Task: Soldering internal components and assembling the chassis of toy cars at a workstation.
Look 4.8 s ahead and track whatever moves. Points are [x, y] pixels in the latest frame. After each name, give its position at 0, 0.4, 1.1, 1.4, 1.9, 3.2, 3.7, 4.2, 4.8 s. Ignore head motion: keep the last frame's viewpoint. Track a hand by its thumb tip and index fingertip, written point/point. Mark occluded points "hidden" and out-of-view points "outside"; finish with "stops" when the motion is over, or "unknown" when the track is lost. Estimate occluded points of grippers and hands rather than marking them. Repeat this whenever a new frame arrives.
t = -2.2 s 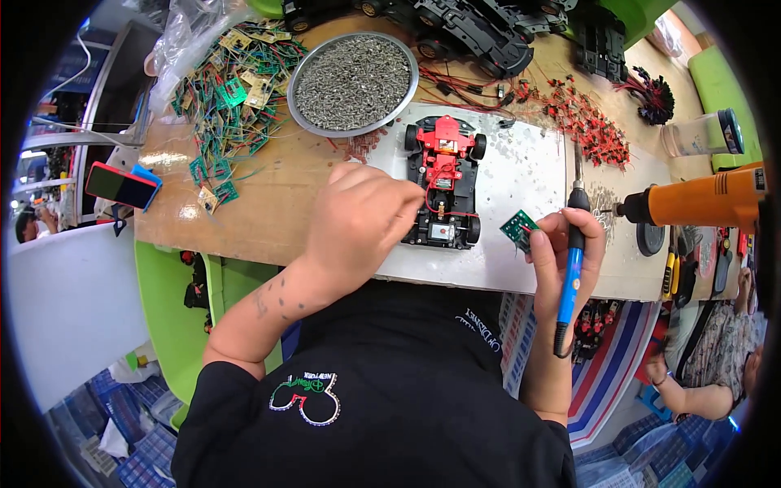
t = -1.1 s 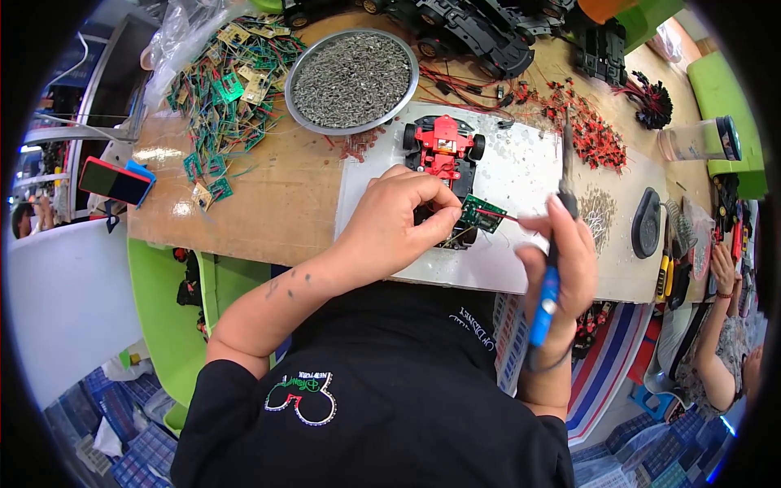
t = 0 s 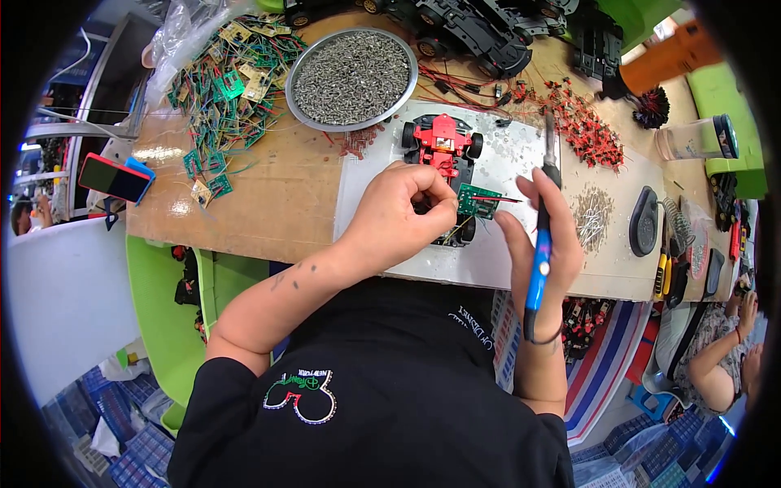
blue and black soldering iron: [543, 229] [535, 222] [527, 220] [536, 234] [524, 273] [529, 206] [521, 223] [496, 219] [496, 211]
small green and tan circuit board with wires: [478, 203] [478, 197] [472, 198] [472, 185] [474, 182] [480, 188] [417, 216] [417, 215] [429, 224]
left hand: [451, 210]/[445, 206] [408, 208]/[404, 199] [447, 193]/[446, 184] [443, 184]/[440, 180] [445, 179]/[441, 179] [465, 193]/[469, 168] [426, 184]/[425, 179] [434, 186]/[437, 186] [434, 199]/[430, 194]
right hand: [503, 213]/[530, 178] [494, 205]/[515, 172] [490, 202]/[501, 169] [494, 226]/[519, 189] [498, 264]/[519, 244] [482, 200]/[503, 161] [479, 221]/[500, 184] [476, 198]/[480, 172] [466, 207]/[477, 167]

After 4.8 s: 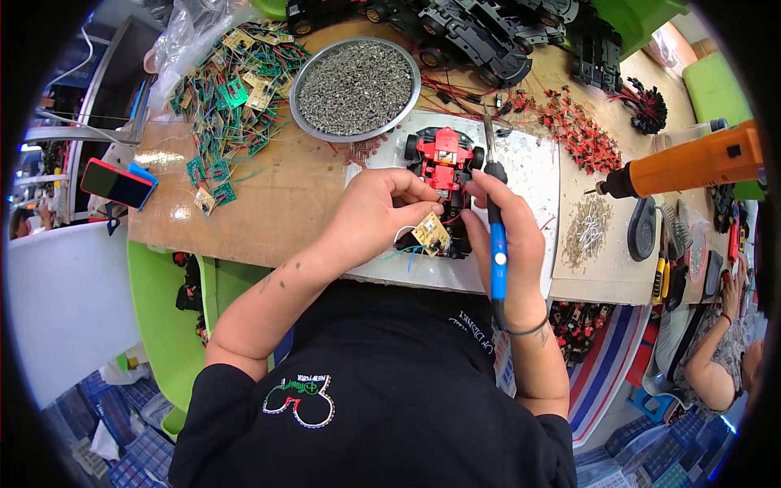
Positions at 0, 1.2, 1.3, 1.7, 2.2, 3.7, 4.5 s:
blue and black soldering iron: [497, 220] [525, 282] [526, 282] [524, 279] [516, 278] [516, 268] [466, 248]
left hand: [436, 208]/[432, 203] [437, 205]/[431, 201] [438, 204]/[431, 201] [433, 202]/[426, 200] [425, 205]/[418, 202] [426, 205]/[418, 201] [414, 234]/[431, 220]
right hand: [467, 216]/[478, 177] [497, 262]/[515, 244] [498, 261]/[515, 244] [493, 261]/[509, 241] [484, 259]/[501, 239] [470, 265]/[494, 229] [436, 258]/[442, 225]

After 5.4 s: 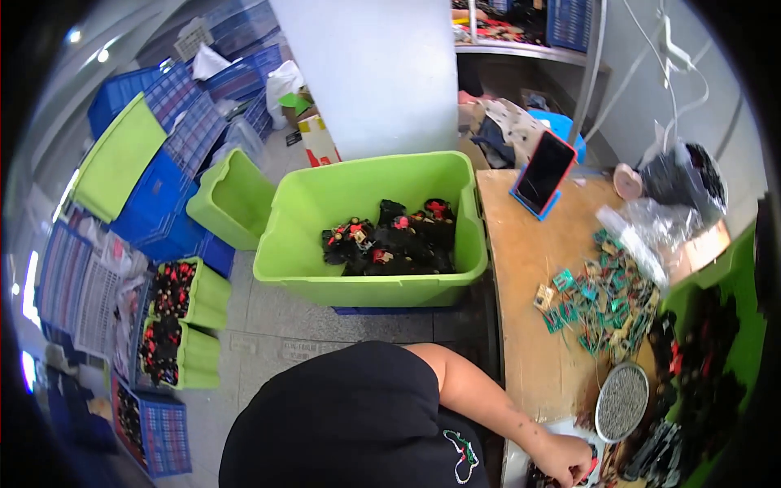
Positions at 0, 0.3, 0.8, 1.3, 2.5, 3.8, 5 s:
left hand: outside/[569, 483] outside/[585, 478] outside/[582, 482] [583, 457]/[581, 457] [579, 461]/[576, 450] [579, 456]/[578, 448] [576, 455]/[575, 447]
right hand: [563, 483]/outside [575, 481]/[601, 485] [575, 480]/[596, 483] outside outside outside outside

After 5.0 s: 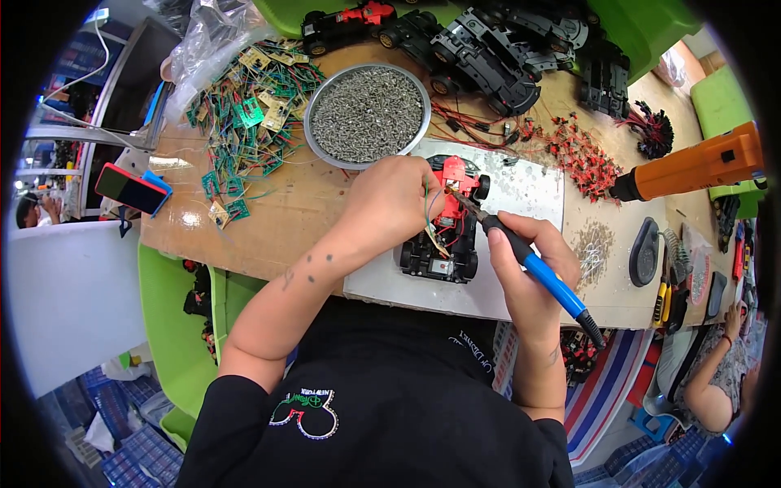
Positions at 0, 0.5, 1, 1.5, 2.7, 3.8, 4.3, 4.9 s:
blue and black soldering iron: [522, 253] [537, 272] [531, 270] [521, 261] [544, 321] [518, 336] [527, 334] [599, 345]
left hand: [439, 199]/[429, 195] [434, 196]/[422, 192] [438, 193]/[422, 199] [434, 194]/[418, 190] [410, 219]/[414, 212] [435, 268]/[434, 266] [433, 270]/[433, 265] [423, 273]/[431, 269]
right hand: [491, 235]/[504, 219] [510, 256]/[522, 237] [500, 252]/[512, 234] [494, 244]/[504, 228] [527, 308]/[542, 292] [495, 321]/[507, 308] [506, 320]/[519, 308] [593, 321]/[604, 313]

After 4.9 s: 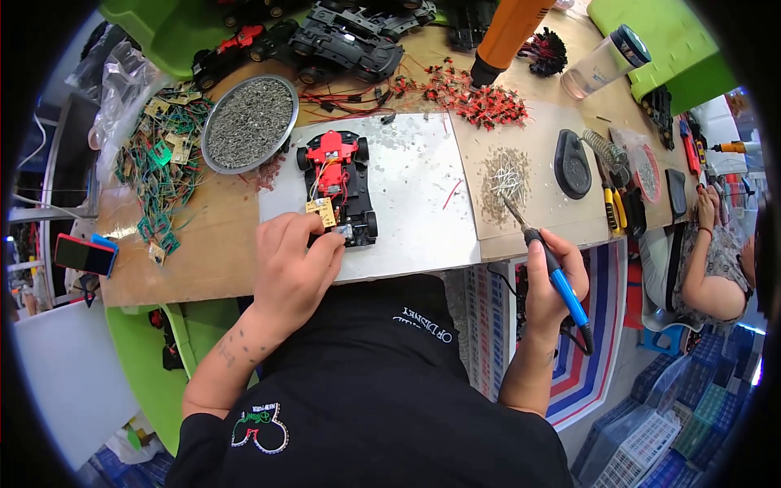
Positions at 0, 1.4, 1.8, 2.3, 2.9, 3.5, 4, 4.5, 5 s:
blue and black soldering iron: [550, 266] [461, 266] [440, 265] [447, 253] [408, 202] [403, 200] [399, 205] [401, 201] [408, 204]
small green and tan circuit board with wires: [321, 212] [321, 212] [321, 212] [321, 212] [321, 212] [301, 192] [314, 194] [304, 174] [310, 174]
left hand: [333, 247]/[335, 239] [336, 222]/[336, 215] [339, 223]/[338, 215] [339, 224]/[338, 216] [326, 249]/[333, 239] [348, 238]/[331, 203] [320, 200]/[312, 179] [317, 193]/[314, 166] [338, 223]/[335, 187]
right hand: [533, 244]/[543, 232] [434, 255]/[441, 237] [412, 258]/[418, 238] [414, 248]/[426, 221] [382, 210]/[386, 180] [383, 203]/[380, 174] [380, 206]/[378, 176] [381, 206]/[378, 173] [384, 219]/[385, 183]

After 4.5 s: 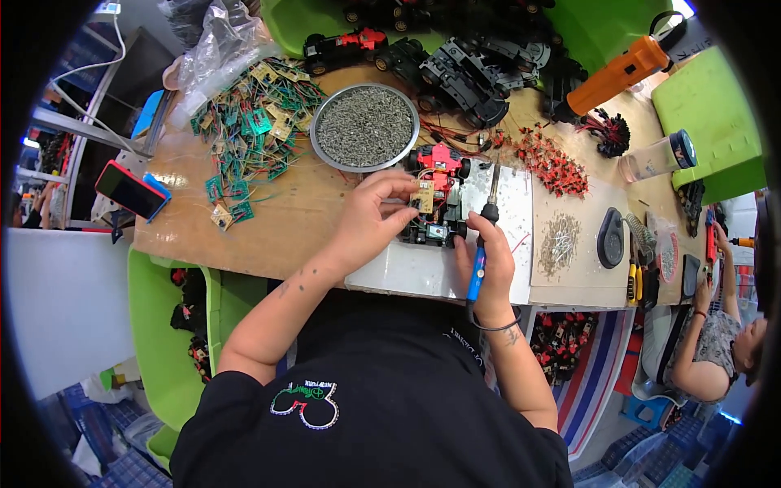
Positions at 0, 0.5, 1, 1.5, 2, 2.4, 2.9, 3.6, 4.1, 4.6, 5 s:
blue and black soldering iron: [483, 240] [486, 244] [491, 250] [495, 246] [493, 244] [490, 245] [486, 242] [470, 259] [460, 262] [452, 262] [497, 270]
left hand: [413, 212]/[416, 187] [424, 244]/[432, 212] [421, 245]/[426, 213] [323, 189]/[318, 176] [316, 187]/[311, 176] [336, 200]/[333, 192] [343, 202]/[338, 197] [435, 238]/[439, 234] [425, 246]/[427, 239] [419, 244]/[416, 242] [421, 241]/[425, 237]
right hand: [462, 239]/[474, 212] [460, 250]/[474, 221] [462, 253]/[476, 224] [468, 247]/[482, 220] [465, 245]/[479, 217] [463, 244]/[478, 216] [459, 244]/[474, 216] [446, 252]/[469, 230] [446, 252]/[461, 234] [434, 252]/[450, 233] [467, 265]/[483, 237]

